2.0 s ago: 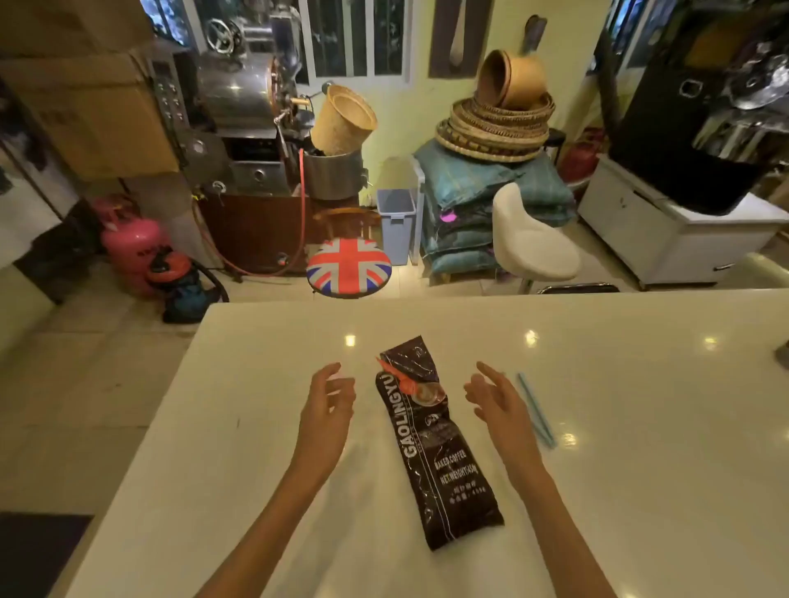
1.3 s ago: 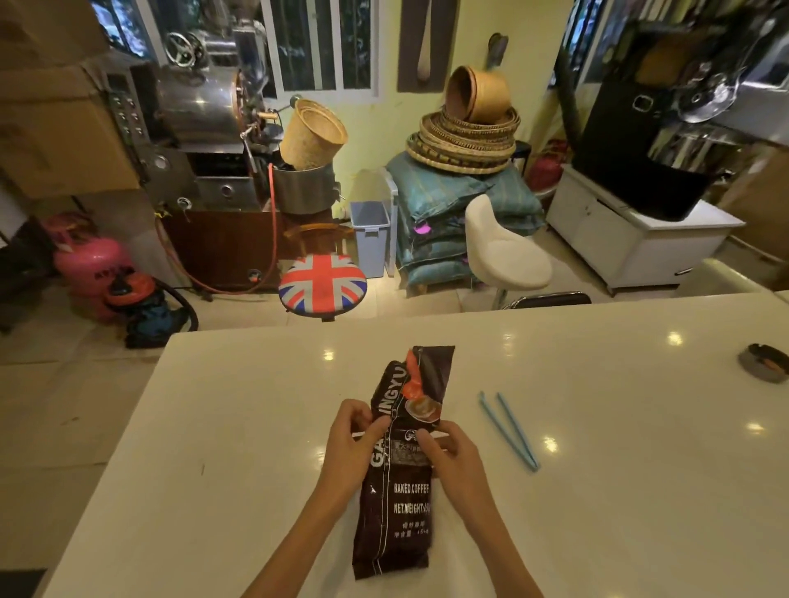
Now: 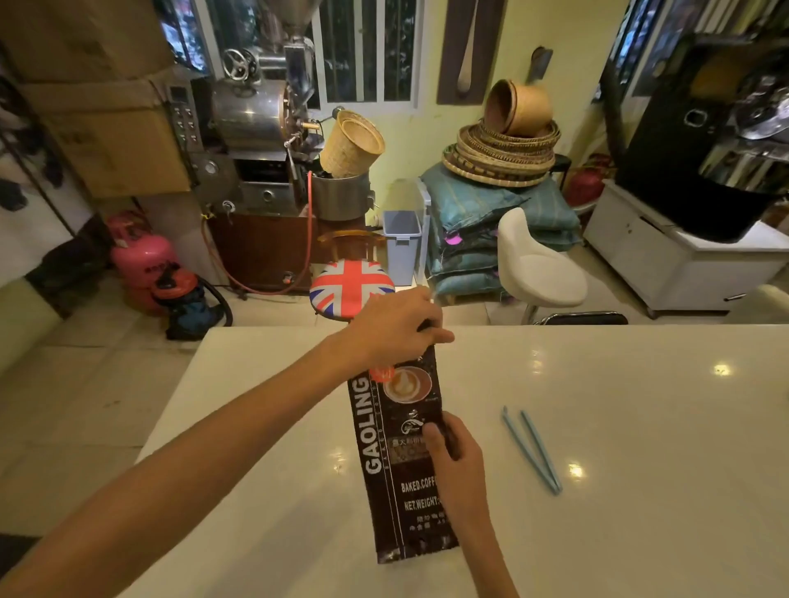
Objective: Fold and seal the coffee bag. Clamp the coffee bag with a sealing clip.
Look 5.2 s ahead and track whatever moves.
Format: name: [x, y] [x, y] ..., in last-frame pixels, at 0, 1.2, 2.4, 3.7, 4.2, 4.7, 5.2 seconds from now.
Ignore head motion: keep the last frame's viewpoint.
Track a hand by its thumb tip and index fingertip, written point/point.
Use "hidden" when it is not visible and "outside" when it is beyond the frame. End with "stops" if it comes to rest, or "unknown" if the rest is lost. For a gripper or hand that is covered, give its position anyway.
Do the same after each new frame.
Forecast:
dark brown coffee bag: [403, 450] [420, 404] [400, 444] [474, 477] [447, 477] [458, 490] [458, 489]
light blue sealing clip: [533, 450] [533, 450] [533, 450] hidden [489, 432] [446, 420] [445, 429]
left hand: [452, 326]/[431, 329] [412, 351]/[421, 362] [393, 401]/[396, 403] [458, 441]/[458, 428] [423, 438]/[428, 437] [439, 445]/[442, 441] [442, 445]/[443, 432]
right hand: [424, 424]/[420, 422] [427, 362]/[442, 350] [433, 411]/[438, 412] [542, 398]/[505, 410] [507, 445]/[501, 442] [462, 428]/[455, 423] [457, 429]/[450, 424]

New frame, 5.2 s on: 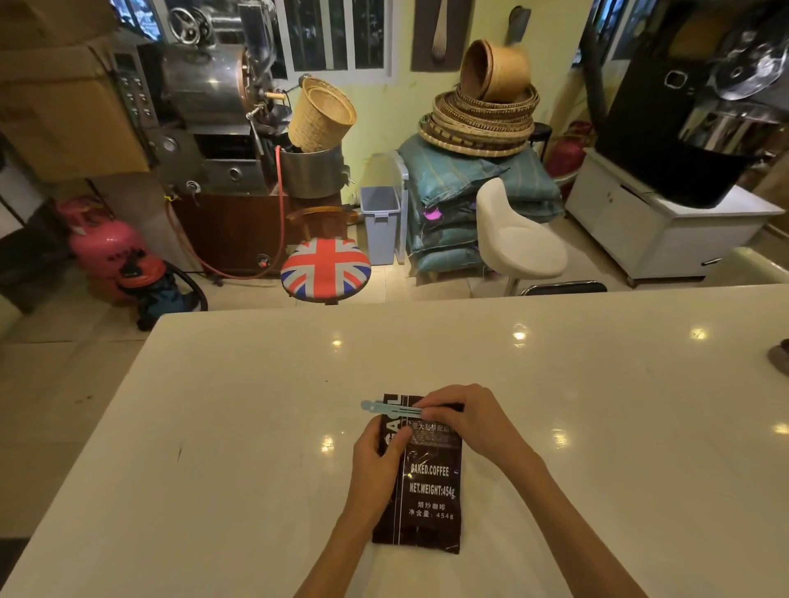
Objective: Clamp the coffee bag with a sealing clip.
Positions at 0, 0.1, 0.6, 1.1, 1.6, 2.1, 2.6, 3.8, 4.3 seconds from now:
dark brown coffee bag: [420, 475] [421, 475] [417, 476] [419, 471] [429, 468] [429, 470] [430, 473] [437, 465] [490, 478]
light blue sealing clip: [408, 411] [410, 410] [403, 412] [413, 412] [419, 409] [418, 409] [415, 414] [438, 403] [506, 398]
left hand: [406, 428]/[408, 414] [408, 428]/[409, 415] [384, 409]/[405, 415] [389, 407]/[402, 408] [392, 408]/[392, 405] [386, 407]/[390, 408] [383, 411]/[384, 415] [425, 438]/[417, 425] [459, 423]/[489, 441]
right hand: [422, 410]/[415, 405] [425, 411]/[418, 405] [417, 410]/[408, 405] [432, 412]/[426, 413] [440, 405]/[435, 410] [436, 407]/[434, 412] [435, 410]/[432, 414] [462, 402]/[451, 409] [555, 445]/[516, 452]

